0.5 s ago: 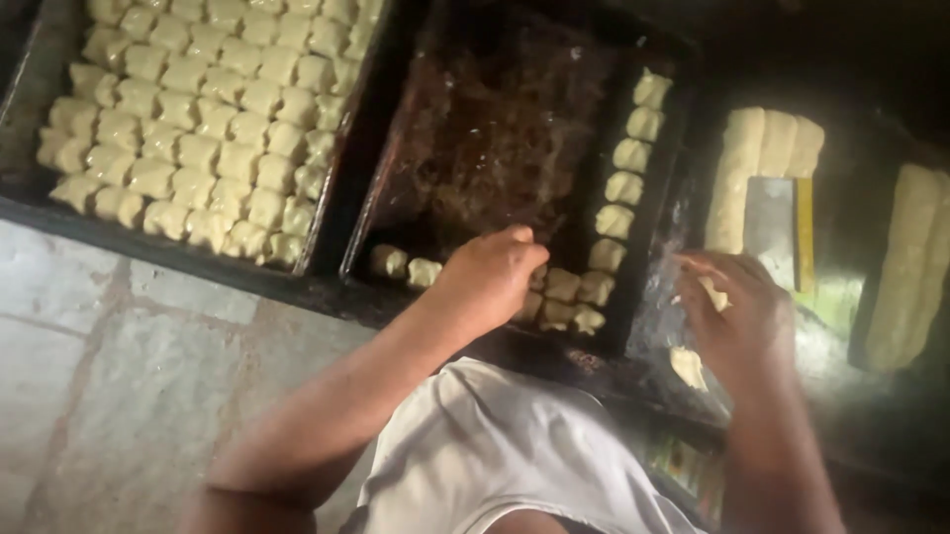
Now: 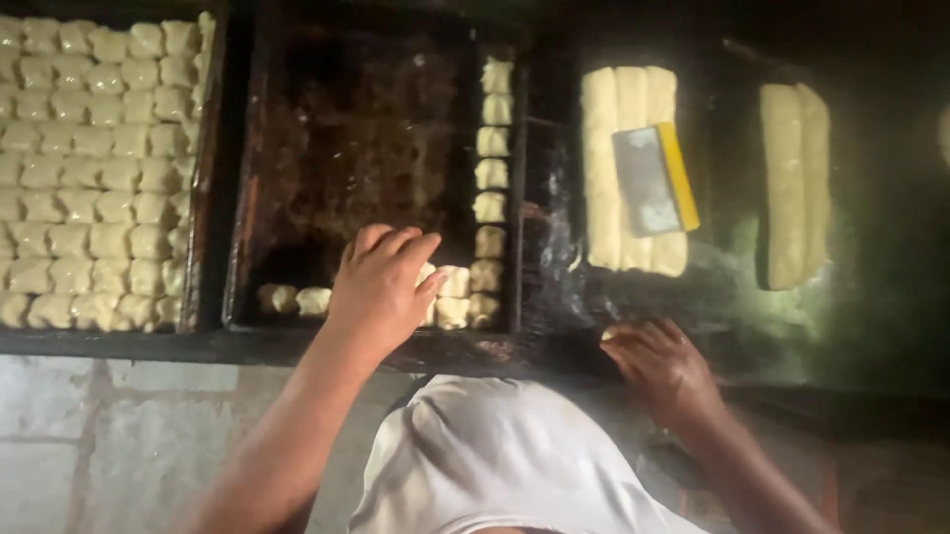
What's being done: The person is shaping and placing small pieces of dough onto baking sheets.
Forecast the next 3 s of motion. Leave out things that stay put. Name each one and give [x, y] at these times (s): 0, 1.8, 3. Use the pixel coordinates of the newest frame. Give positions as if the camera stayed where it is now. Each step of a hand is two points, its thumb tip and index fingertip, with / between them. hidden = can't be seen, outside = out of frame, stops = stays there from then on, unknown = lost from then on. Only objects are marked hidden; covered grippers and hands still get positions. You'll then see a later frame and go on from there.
long dough strip: [668, 163] [796, 324] [787, 327]
small dough piece: [426, 276] [410, 261] [410, 261]
left hand: [441, 275]/[434, 239] [676, 277]/[706, 262] [674, 343]/[705, 291]
right hand: [615, 357]/[610, 341] [757, 358]/[766, 326] [775, 351]/[782, 332]

